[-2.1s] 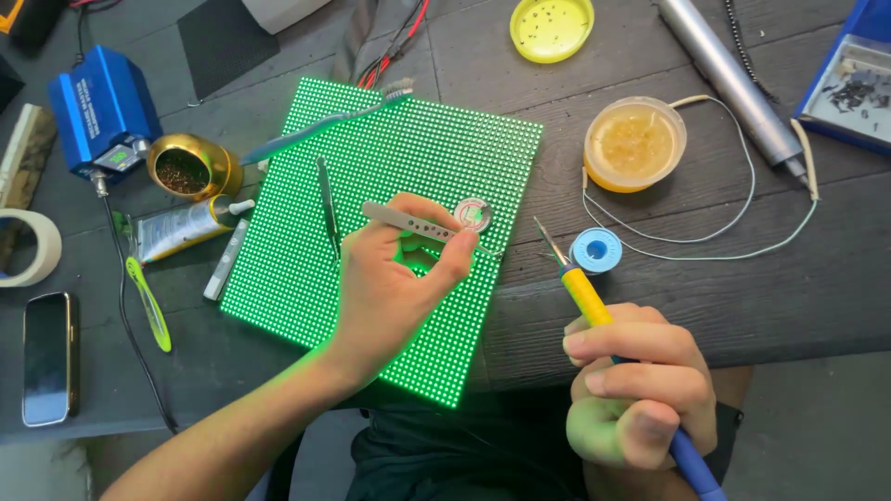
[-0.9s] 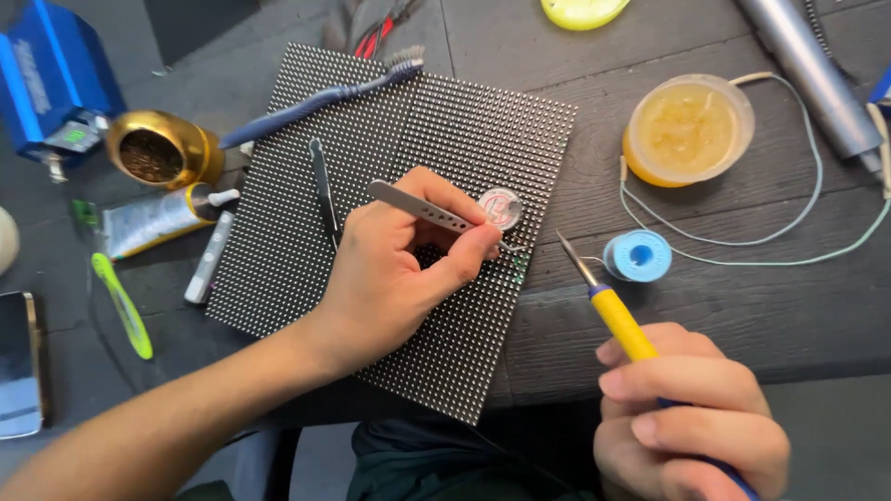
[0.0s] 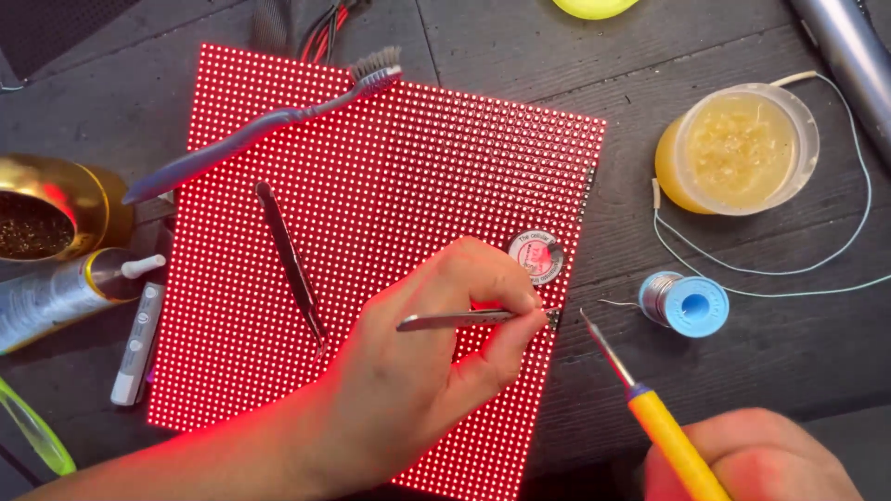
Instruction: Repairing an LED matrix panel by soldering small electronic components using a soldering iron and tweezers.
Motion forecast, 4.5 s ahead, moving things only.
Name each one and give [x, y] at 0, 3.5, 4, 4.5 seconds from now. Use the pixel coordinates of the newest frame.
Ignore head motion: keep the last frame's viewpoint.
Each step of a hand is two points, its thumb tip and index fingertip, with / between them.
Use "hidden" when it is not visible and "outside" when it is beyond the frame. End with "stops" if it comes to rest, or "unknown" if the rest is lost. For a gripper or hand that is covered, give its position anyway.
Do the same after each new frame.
silver perforated tweezers: [471, 319] [490, 301] stops
yellow and blue soldering iron: [674, 443] hidden [664, 439] [657, 423]
left hand: [531, 320]/[525, 310] [550, 304]/[543, 292] [561, 319]/[562, 305] [564, 306]/[562, 303]

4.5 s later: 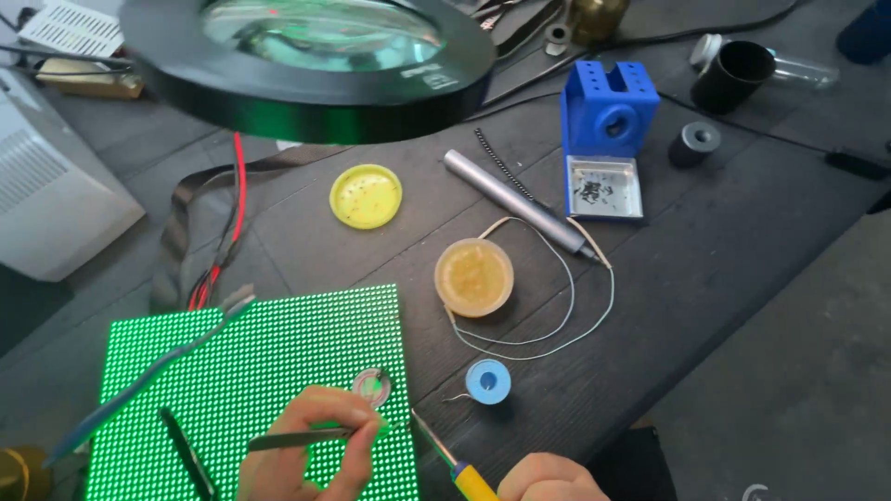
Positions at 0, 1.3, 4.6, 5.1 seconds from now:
silver perforated tweezers: [312, 437] [309, 435] [377, 434] [369, 444]
left hand: [373, 423]/[368, 421] [374, 420]/[365, 421] [379, 449]/[372, 429] [367, 436]/[349, 436]

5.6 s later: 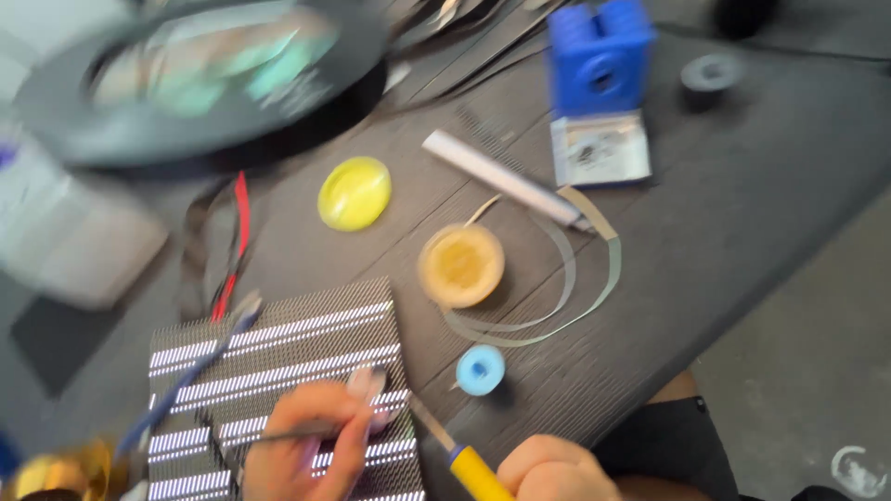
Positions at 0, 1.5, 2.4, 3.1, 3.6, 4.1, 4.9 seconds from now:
silver perforated tweezers: [306, 433] [303, 405] stops
yellow and blue soldering iron: [479, 475] [553, 482] [537, 483] [527, 479] [549, 480] [564, 482] hidden
left hand: [361, 417]/[365, 415] [334, 408]/[315, 378] [330, 406]/[314, 390] stops
right hand: [517, 483]/outside outside/[568, 495] [566, 499]/outside outside outside/[580, 490] outside/[587, 490] unknown

